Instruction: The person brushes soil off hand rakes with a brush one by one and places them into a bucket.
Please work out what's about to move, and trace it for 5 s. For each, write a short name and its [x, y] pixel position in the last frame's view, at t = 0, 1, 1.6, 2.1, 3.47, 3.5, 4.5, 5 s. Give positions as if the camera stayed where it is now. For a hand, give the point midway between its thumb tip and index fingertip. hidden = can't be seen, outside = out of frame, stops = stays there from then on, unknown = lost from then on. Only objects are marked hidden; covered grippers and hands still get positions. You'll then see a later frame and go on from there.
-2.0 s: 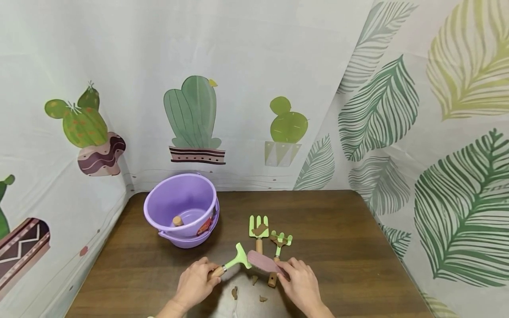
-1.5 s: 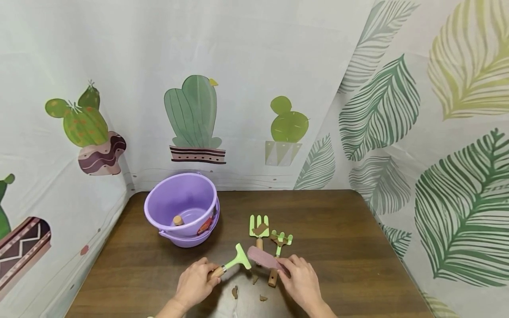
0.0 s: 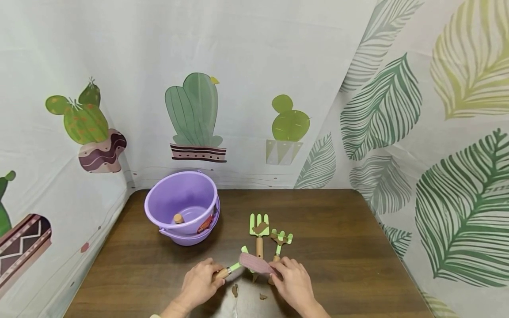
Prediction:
pink scrub brush: [261, 266] [273, 261] [279, 260] [283, 259] stops
green T-shaped hand rake with wooden handle: [234, 268] [227, 264] [227, 260] [225, 252] [205, 210] [205, 209] [188, 197] [185, 194]
left hand: [225, 277] [219, 274] [218, 272] [214, 263] [194, 221] [193, 220] [176, 204] [173, 201]
right hand: [273, 272] [285, 269] [292, 267] [295, 267] [295, 266] [295, 266] [297, 269] [298, 270]

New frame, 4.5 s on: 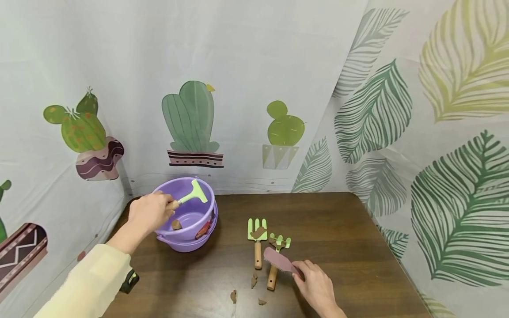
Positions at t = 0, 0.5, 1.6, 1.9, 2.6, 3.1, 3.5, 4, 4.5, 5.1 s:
green T-shaped hand rake with wooden handle: [184, 200] [180, 197] [177, 213] [187, 214] stops
left hand: [173, 209] [170, 206] [171, 202] [172, 205] [182, 199] [206, 207] [225, 217] [237, 232] [243, 240] [254, 248]

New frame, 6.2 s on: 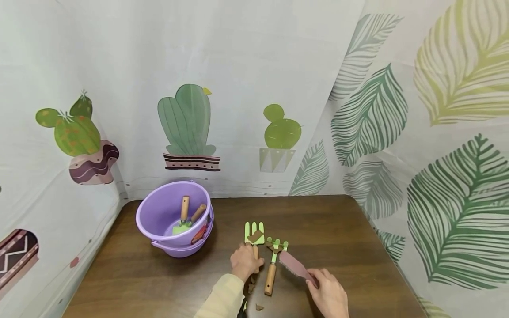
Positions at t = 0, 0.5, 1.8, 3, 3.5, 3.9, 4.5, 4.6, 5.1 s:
pink scrub brush: [297, 268] [296, 268] [297, 270] [295, 265] [290, 260] [282, 257] [267, 256] [264, 257] [253, 263]
green hand fork with wooden handle: [254, 246] [252, 247] [248, 246] [237, 249] [235, 255] [232, 262] [230, 270] stops
left hand: [257, 258] [252, 258] [244, 254] [231, 257] [229, 263] [225, 269] [222, 278] stops
right hand: [309, 279] [309, 279] [310, 281] [307, 276] [302, 269] [295, 266] [280, 263] [276, 263] [265, 268]

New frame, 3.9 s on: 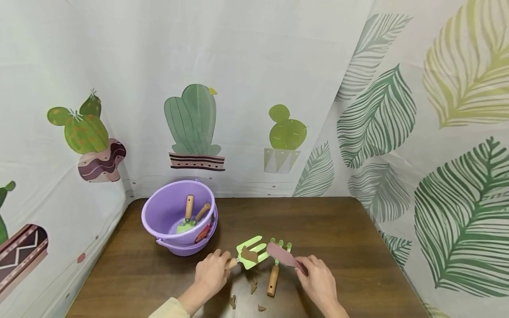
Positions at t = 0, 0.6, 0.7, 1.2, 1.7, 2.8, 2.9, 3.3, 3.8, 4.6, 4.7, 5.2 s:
pink scrub brush: [285, 258] [271, 257] [267, 257] [256, 264] [254, 266] [261, 262] [259, 263] stops
green hand fork with wooden handle: [235, 261] [233, 269] stops
left hand: [229, 269] [225, 278] [225, 278] stops
right hand: [298, 267] [283, 264] [279, 264] [268, 268] [267, 270] [274, 268] [272, 269] [269, 271] [274, 267] [268, 272] stops

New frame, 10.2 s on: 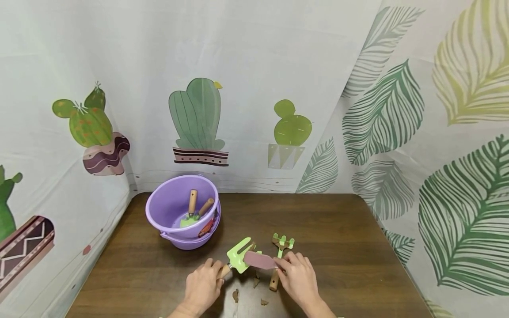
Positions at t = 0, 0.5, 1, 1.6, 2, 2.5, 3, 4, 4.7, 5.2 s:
pink scrub brush: [266, 262] [270, 255] [261, 261] [276, 252] stops
right hand: [278, 266] [282, 262] [274, 266] [288, 259] stops

